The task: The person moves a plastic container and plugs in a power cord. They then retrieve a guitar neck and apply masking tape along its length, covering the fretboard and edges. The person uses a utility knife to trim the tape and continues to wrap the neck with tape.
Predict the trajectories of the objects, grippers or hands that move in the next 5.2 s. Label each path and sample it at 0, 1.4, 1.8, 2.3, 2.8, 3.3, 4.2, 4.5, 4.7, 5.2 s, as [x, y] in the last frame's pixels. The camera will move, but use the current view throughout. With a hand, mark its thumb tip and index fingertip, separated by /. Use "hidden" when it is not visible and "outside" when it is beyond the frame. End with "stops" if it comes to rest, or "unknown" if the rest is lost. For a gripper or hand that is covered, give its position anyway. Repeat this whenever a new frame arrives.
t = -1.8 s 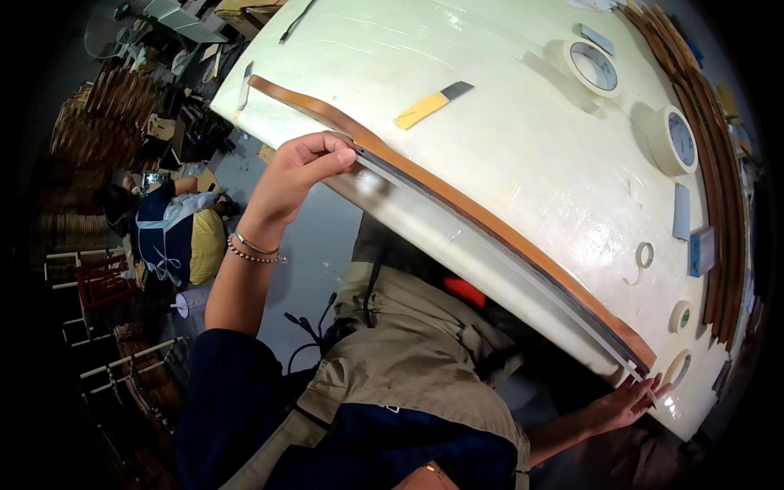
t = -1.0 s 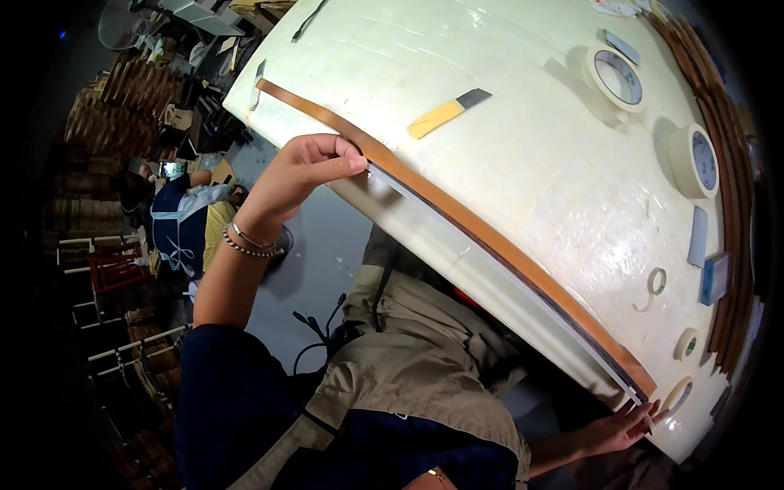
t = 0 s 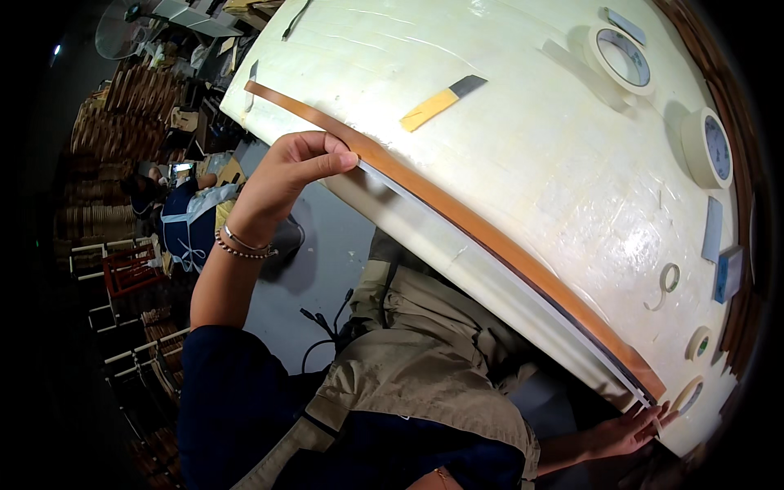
wooden guitar neck: [451, 211] [516, 262] [547, 287] [566, 304] [590, 325] [594, 327] [581, 406] [569, 417] [564, 423] hidden
narrow masking tape roll: [655, 423] [654, 425] [653, 421] [651, 419] [657, 416] [656, 413] [614, 402] [608, 399] [603, 403] hidden
left hand: [347, 157]/[348, 160] [410, 218]/[437, 212] [496, 286]/[528, 281] [592, 354]/[614, 356] [596, 347]/[619, 362] [596, 349]/[617, 365] [541, 421]/[583, 429] [525, 430]/[568, 450] [516, 437]/[560, 457] unknown
right hand: [659, 414]/[672, 409] [657, 403]/[671, 415] [653, 398]/[671, 414] [652, 394]/[670, 413] [659, 404]/[674, 403] [657, 398]/[672, 398] [614, 410]/[638, 367] [598, 410]/[634, 361] [590, 416]/[629, 364] unknown

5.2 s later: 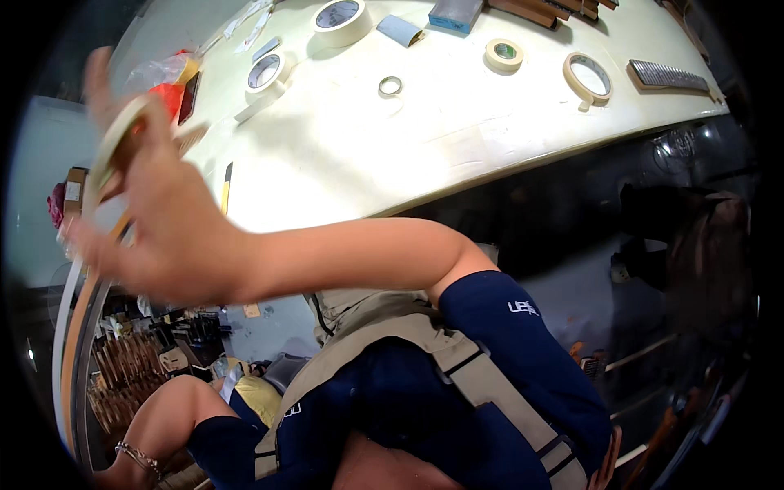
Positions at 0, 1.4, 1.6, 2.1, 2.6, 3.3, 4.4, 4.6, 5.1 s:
wooden guitar neck: [88, 294] [274, 217] [268, 217] [277, 215] [296, 213] [322, 202] [353, 182] [351, 188] [301, 205]
narrow masking tape roll: [116, 153] [325, 171] [326, 173] [565, 85] [570, 96] [566, 102] [549, 106] [540, 103] [461, 124]
left hand: [72, 363]/[61, 351] [220, 256]/[196, 247] [217, 260]/[194, 270] [214, 262]/[194, 269] [220, 268]/[208, 258] [244, 252]/[241, 237] [392, 165]/[405, 143] [414, 160]/[431, 131] [227, 189]/[218, 189]
right hand: [80, 250]/[118, 68] [313, 176]/[292, 127] [313, 177]/[296, 129] [539, 78]/[547, 51] [540, 88]/[561, 62] [536, 99]/[557, 64] [508, 106]/[548, 67] [503, 104]/[539, 64] [423, 128]/[451, 78]

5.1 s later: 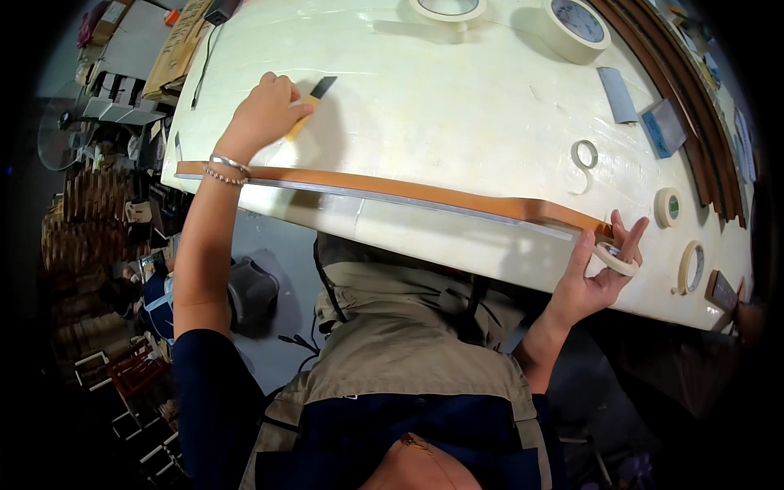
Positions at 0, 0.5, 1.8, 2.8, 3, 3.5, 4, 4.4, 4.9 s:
wooden guitar neck: [398, 192] [430, 193] [493, 207] [402, 183] [388, 181] [386, 180] [434, 182] [424, 179] [453, 216]
narrow masking tape roll: [615, 258] [611, 256] [649, 275] stops
yellow-handled knife: [309, 107] [487, 236] [445, 194] [355, 89] stops
folded gray sandpaper: [617, 94] [617, 94] [617, 94] [617, 94] [617, 94] [617, 94] [617, 94] [616, 86] [610, 218]
left hand: [301, 103]/[287, 95] [492, 250]/[499, 177] [472, 205]/[449, 120] [417, 204]/[427, 161] [254, 171]/[256, 129] [301, 218]/[292, 195] [358, 155]/[345, 130] [375, 159]/[342, 131] [428, 200]/[446, 195]
right hand: [586, 230]/[643, 219] [578, 225]/[639, 213] [642, 265]/[670, 253] [577, 226]/[580, 228] [580, 226]/[582, 227] [532, 291]/[564, 238] [637, 136]/[633, 145] [609, 100]/[631, 102] [611, 220]/[615, 200]

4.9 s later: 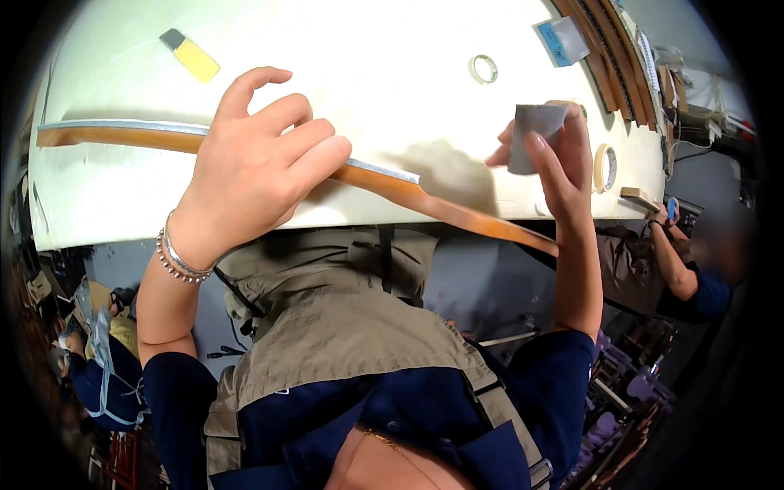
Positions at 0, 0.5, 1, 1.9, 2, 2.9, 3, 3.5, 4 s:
wooden guitar neck: [343, 173] [295, 162] [263, 174] [266, 168] [261, 165] [258, 170] [260, 170] [262, 171] [266, 172]
folded gray sandpaper: [537, 137] [509, 222] [445, 300] [332, 284] [337, 286] [312, 264] [325, 278] [316, 262] [374, 298]
left hand: [305, 161]/[327, 148] [211, 274]/[192, 163] [185, 105]/[193, 89] [275, 28]/outside [279, 19]/outside [277, 40]/outside [288, 27]/outside [296, 28]/outside [283, 38]/outside
right hand: [532, 138]/[532, 116] [486, 232]/[501, 199] [448, 279]/[445, 268] [337, 305]/[311, 264] [345, 309]/[314, 269] [320, 285]/[287, 253] [337, 307]/[305, 270] [330, 290]/[296, 257] [375, 313]/[342, 282]

